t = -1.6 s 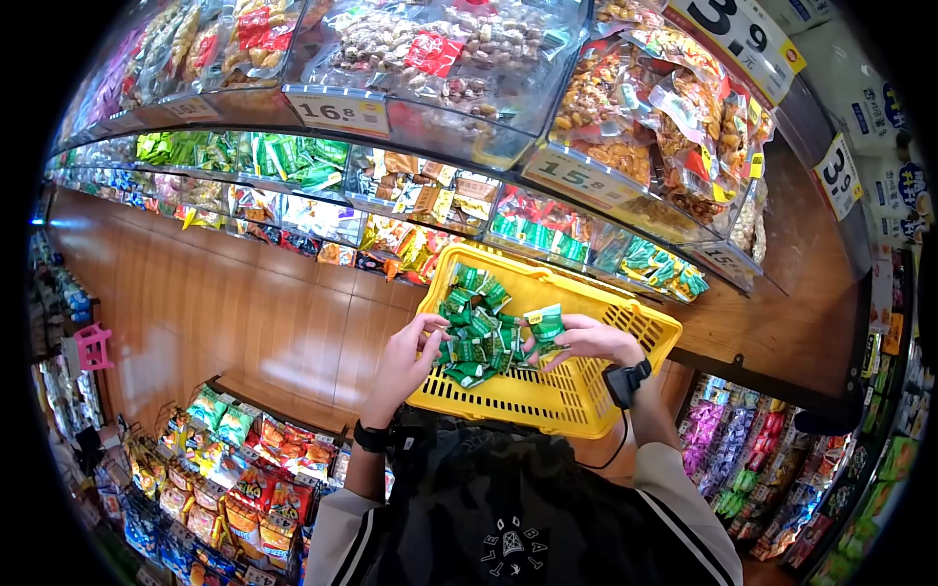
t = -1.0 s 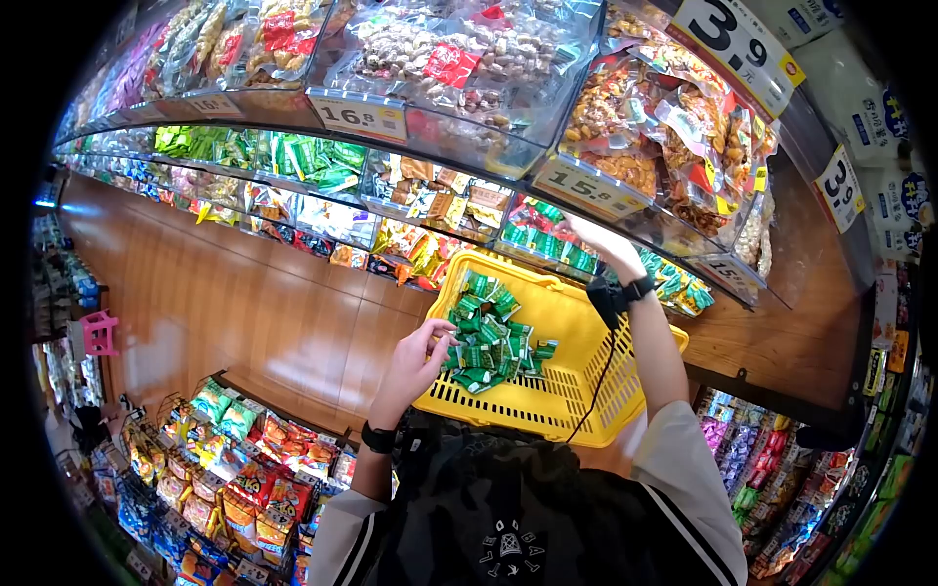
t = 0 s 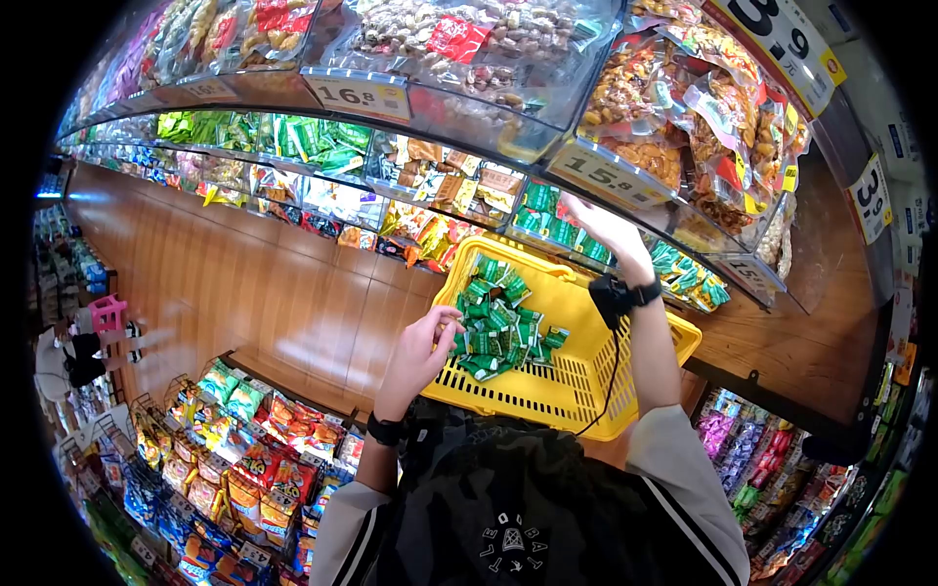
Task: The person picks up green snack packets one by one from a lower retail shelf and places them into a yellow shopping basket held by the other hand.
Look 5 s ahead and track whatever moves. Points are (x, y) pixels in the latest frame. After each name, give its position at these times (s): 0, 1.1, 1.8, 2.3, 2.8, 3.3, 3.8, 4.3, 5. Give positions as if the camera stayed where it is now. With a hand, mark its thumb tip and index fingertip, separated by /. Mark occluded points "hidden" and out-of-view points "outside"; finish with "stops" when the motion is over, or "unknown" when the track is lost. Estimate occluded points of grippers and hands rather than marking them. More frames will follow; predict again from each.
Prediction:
green snack packet: hidden hidden hidden hidden hidden (548, 342) (548, 344) (539, 332) (561, 325)
right hand: (558, 196)/(557, 195) (562, 342)/(556, 330) (584, 202)/(596, 198) (589, 208)/(595, 206) (536, 358)/(535, 341) (554, 342)/(554, 331) (561, 333)/(562, 332) (564, 322)/(553, 319) (568, 340)/(570, 298)

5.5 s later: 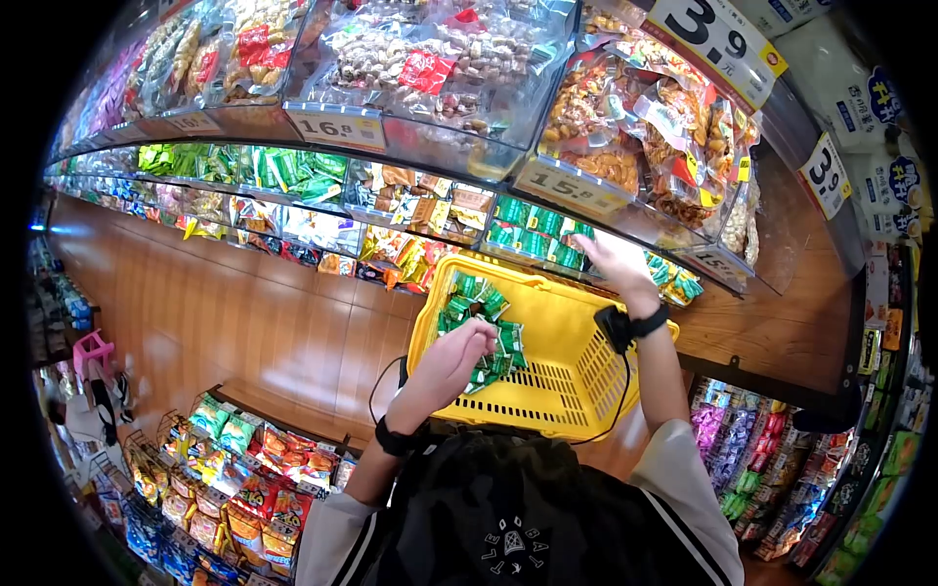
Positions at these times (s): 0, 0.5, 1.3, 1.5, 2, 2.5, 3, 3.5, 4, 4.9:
green snack packet: hidden hidden hidden hidden (505, 336) (519, 334) (519, 350) (505, 328) (507, 325) (500, 320)
green snack packet: hidden hidden hidden hidden hidden hidden hidden (491, 311) (483, 314) (471, 325)
left hand: (483, 331)/(492, 335) (411, 335)/(426, 338) (401, 322)/(410, 324) (397, 322)/(407, 322) (406, 334)/(411, 331) (419, 334)/(424, 332) (522, 364)/(533, 322) (487, 319)/(507, 299) (471, 317)/(489, 298) (494, 333)/(496, 308)
right hand: (574, 249)/(587, 236) (576, 231)/(582, 224) (568, 229)/(578, 215) (550, 272)/(549, 267) (506, 343)/(510, 324) (522, 338)/(529, 324) (533, 343)/(528, 330) (522, 345)/(527, 310) (502, 350)/(516, 304) (509, 321)/(515, 304)

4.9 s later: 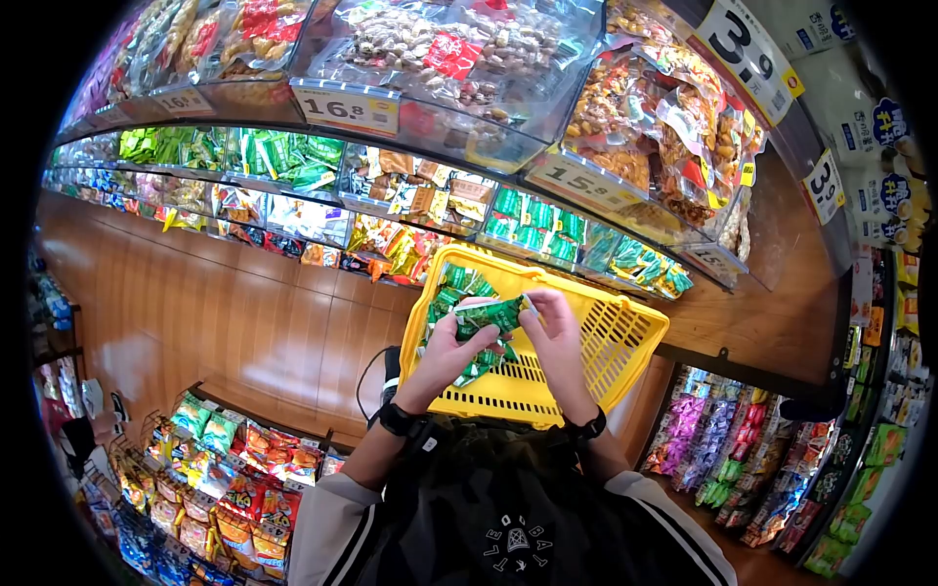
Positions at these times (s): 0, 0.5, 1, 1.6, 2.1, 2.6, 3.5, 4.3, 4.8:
green snack packet: (472, 318) (443, 303) (420, 314) (490, 311) (493, 313) (572, 221) hidden hidden hidden
green snack packet: hidden hidden hidden hidden hidden hidden hidden (492, 337) (550, 326)
left hand: (497, 327)/(497, 301) (457, 306)/(455, 286) (410, 308)/(433, 297) (496, 313)/(498, 298) (498, 320)/(488, 284) (460, 327)/(463, 314) (423, 331)/(408, 300) (428, 351)/(414, 321) (430, 346)/(417, 318)
right hand: (513, 314)/(518, 297) (561, 219)/(565, 214) (564, 182)/(557, 171) (505, 303)/(500, 286) (507, 310)/(508, 303) (576, 220)/(563, 202) (557, 319)/(550, 323) (495, 342)/(500, 328) (563, 326)/(548, 316)

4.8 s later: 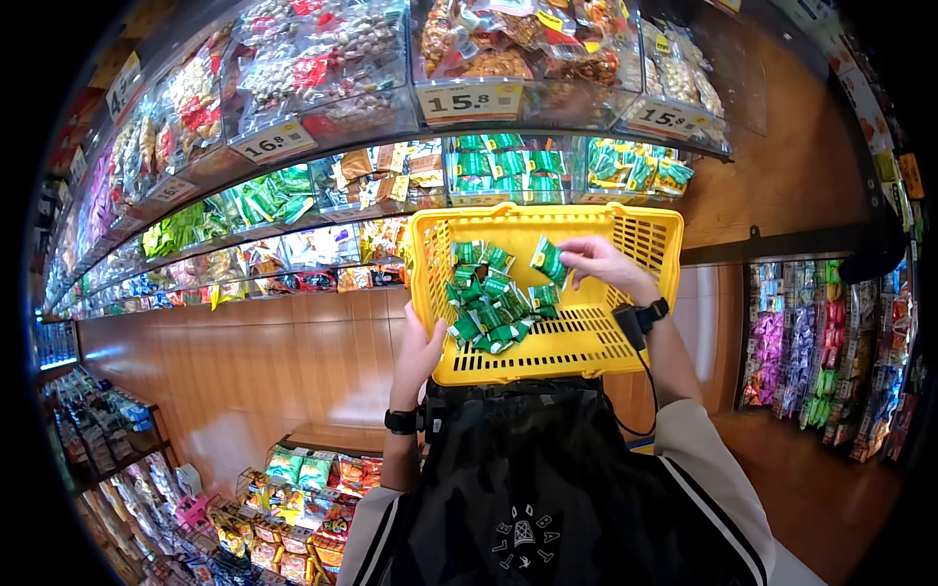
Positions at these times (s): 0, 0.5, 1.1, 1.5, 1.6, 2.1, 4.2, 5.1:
green snack packet: (542, 296) (542, 296) (542, 296) (542, 296) (542, 296) hidden (474, 148) hidden
green snack packet: hidden hidden hidden hidden hidden hidden (503, 302) (539, 302)
right hand: (561, 255)/(547, 252) (536, 134)/(544, 132) (517, 136)/(523, 123) (511, 160)/(510, 143) (491, 187)/(479, 169) (518, 297)/(510, 297) (483, 145)/(491, 144) (541, 308)/(540, 296)

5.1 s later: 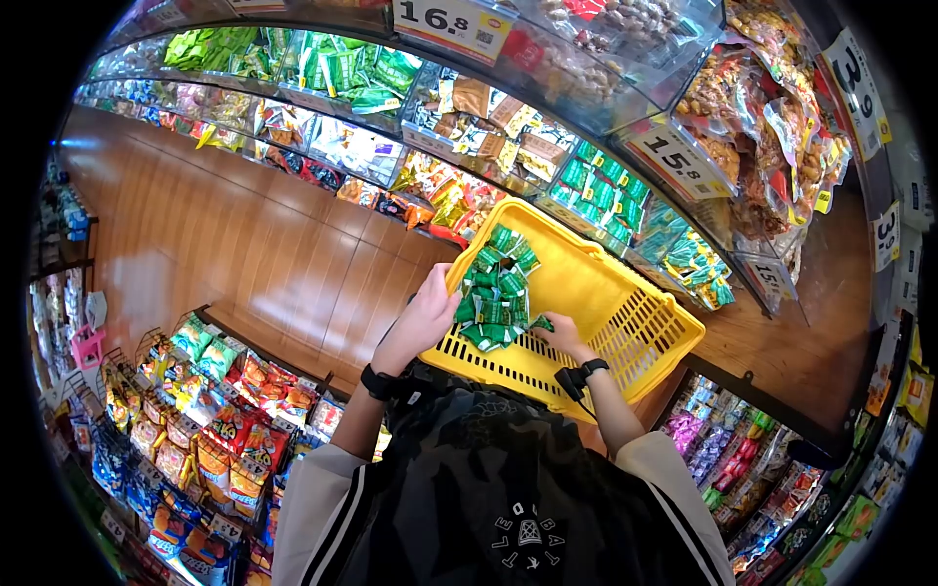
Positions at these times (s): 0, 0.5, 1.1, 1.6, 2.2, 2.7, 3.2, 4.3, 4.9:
yellow plastic shopping basket: (564, 311) (562, 313) (548, 311) (548, 311) (558, 310) (557, 312) (556, 310) (542, 309) (545, 305)
green snack packet: (542, 324) (600, 283) (628, 176) hidden hidden hidden hidden hidden hidden
green snack packet: hidden hidden hidden hidden (525, 257) (525, 257) (585, 281) hidden hidden
right hand: (537, 327)/(540, 314) (604, 289)/(586, 261) (670, 201)/(647, 187) (646, 167)/(645, 163) (536, 285)/(541, 278) (523, 263)/(535, 255) (594, 284)/(606, 259) (641, 173)/(648, 175) (514, 286)/(506, 273)

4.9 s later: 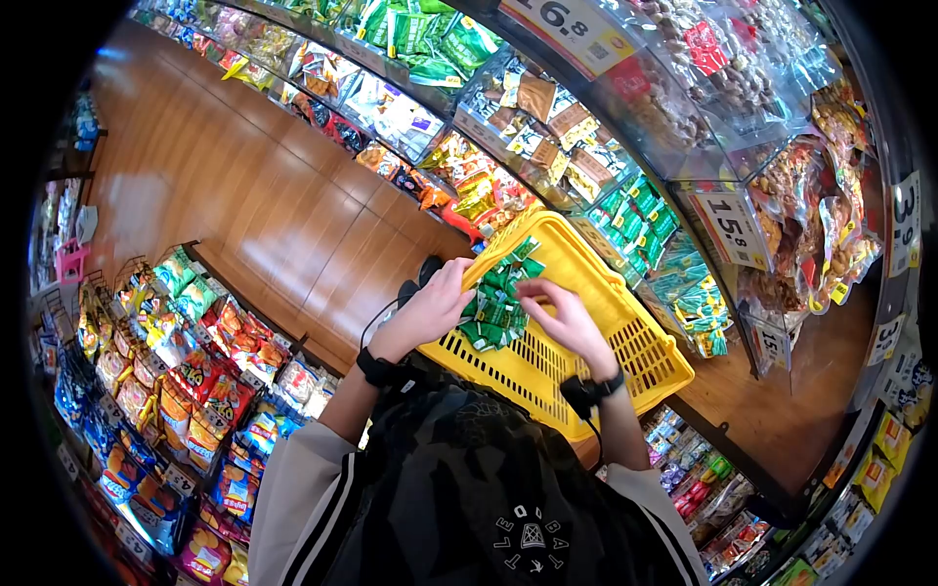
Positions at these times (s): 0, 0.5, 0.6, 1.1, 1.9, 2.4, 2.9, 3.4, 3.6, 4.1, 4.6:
yellow plastic shopping basket: (557, 322) (558, 324) (559, 323) (562, 327) (571, 335) stops
green snack packet: hidden (522, 250) (522, 257) (647, 234) hidden hidden hidden hidden hidden hidden hidden
right hand: (531, 297)/(525, 281) (516, 243)/(526, 238) (527, 254)/(535, 249) (647, 252)/(642, 250) (597, 211)/(622, 188) (593, 208)/(610, 179) (593, 203)/(605, 184) (591, 206)/(608, 187) (593, 204)/(596, 199) (552, 317)/(551, 304) (548, 316)/(549, 315)

